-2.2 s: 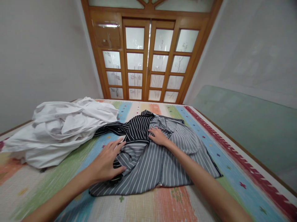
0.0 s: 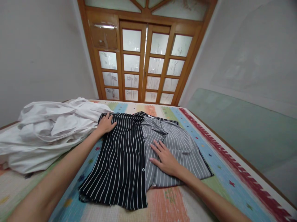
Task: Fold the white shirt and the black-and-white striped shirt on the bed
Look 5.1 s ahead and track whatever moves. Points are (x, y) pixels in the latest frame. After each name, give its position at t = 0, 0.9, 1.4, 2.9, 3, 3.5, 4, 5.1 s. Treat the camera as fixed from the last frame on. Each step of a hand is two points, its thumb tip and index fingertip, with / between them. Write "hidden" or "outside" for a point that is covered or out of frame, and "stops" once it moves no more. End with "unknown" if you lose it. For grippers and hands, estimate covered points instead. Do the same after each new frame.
black-and-white striped shirt: (142, 154) (149, 154) (147, 153) (147, 149) (148, 150) (149, 145) stops
left hand: (115, 122)/(112, 116) (120, 126)/(117, 123) (135, 136)/(132, 130) (137, 155)/(139, 143) (138, 138)/(138, 135) (138, 117)/(143, 116) (138, 115)/(142, 115) (152, 119)/(152, 116)
right hand: (150, 161)/(149, 147) (168, 178)/(162, 155) (151, 128)/(149, 126) (155, 118)/(154, 116) (163, 118)/(163, 116) (172, 122)/(173, 120) (173, 118)/(173, 118) (167, 125)/(170, 126)

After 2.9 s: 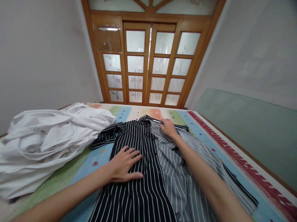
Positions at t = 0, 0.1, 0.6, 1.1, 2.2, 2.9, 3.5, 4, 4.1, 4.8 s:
black-and-white striped shirt: (153, 163) (155, 164) (155, 156) (154, 154) (153, 157) (150, 167) (147, 176) (148, 172) (148, 170) (147, 167)
left hand: (142, 176)/(144, 157) (143, 152)/(142, 147) (142, 123)/(148, 122) (142, 120)/(147, 121) (158, 125)/(158, 122) (153, 134)/(151, 132) (148, 135)/(145, 129) (158, 142)/(156, 135) (156, 141)/(154, 134) (155, 144)/(153, 134)
right hand: (161, 125)/(160, 121) (170, 124)/(170, 122) (182, 128)/(182, 126) (183, 124)/(182, 123) (177, 134)/(180, 135) (199, 162)/(207, 165) outside (194, 156)/(186, 150) (194, 154)/(188, 145) (201, 141)/(203, 139)

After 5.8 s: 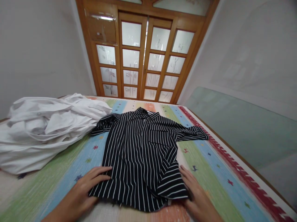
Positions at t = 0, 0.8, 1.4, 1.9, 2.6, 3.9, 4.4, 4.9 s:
black-and-white striped shirt: (139, 151) (143, 162) (143, 157) (142, 159) (142, 160) (142, 154) (142, 158) (141, 157)
left hand: (99, 191)/(111, 181) (60, 191)/(72, 178) (55, 187)/(71, 175) (110, 204)/(121, 190) (143, 187)/(141, 188) (163, 160)/(167, 161) (130, 149)/(133, 151) (135, 169)/(144, 166)
right hand: (180, 195)/(172, 174) (221, 186)/(224, 188) (222, 162)/(219, 160) (202, 171)/(198, 176) (179, 187)/(178, 189) (183, 210)/(172, 199) outside/(175, 188) (182, 203)/(169, 196)

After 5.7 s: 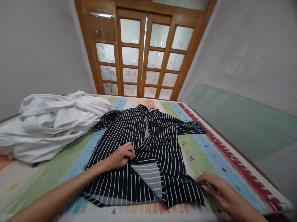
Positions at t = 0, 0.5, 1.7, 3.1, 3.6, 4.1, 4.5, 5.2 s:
black-and-white striped shirt: (142, 148) (141, 148) (142, 150) (143, 150) (145, 148) (143, 146) (140, 139) (140, 135)
left hand: (126, 158)/(129, 164) (138, 177)/(147, 166) (134, 170)/(140, 170) (134, 188)/(144, 164) (140, 189)/(150, 175) (159, 166)/(162, 151) (159, 173)/(163, 152) (152, 150)/(152, 141)
right hand: (202, 184)/(198, 189) (195, 186)/(195, 189) (193, 189)/(188, 182) (210, 189)/(201, 177) (221, 188)/(212, 181) (163, 125)/(159, 126) (150, 114)/(148, 111) (146, 109)/(146, 110)

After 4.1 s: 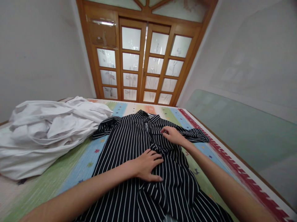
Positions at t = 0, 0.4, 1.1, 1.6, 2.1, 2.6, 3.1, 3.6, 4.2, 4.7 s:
black-and-white striped shirt: (144, 157) (140, 148) (141, 143) (145, 144) stops
left hand: (163, 182)/(165, 163) (163, 190)/(166, 165) (154, 162)/(154, 151) (145, 117)/(148, 117) (147, 114)/(149, 114) (146, 112)/(147, 114) (148, 114)/(148, 115) stops
right hand: (165, 133)/(161, 134) (151, 121)/(149, 118) (146, 115)/(146, 116) (149, 115)/(149, 118) (149, 115)/(148, 118) (150, 116)/(150, 116) stops

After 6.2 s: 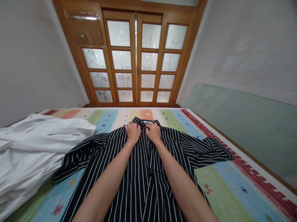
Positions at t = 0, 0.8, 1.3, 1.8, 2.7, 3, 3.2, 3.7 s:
black-and-white striped shirt: (142, 168) (140, 178) (141, 182) (142, 173) (141, 190) (139, 213) outside outside
left hand: (138, 126)/(138, 128) (142, 141)/(141, 133) (142, 151)/(142, 135) (144, 136)/(141, 129) (142, 220)/(128, 217) outside outside outside
right hand: (147, 128)/(145, 128) (146, 133)/(146, 132) (146, 142)/(146, 137) (148, 135)/(145, 129) (152, 148)/(147, 148) outside outside outside

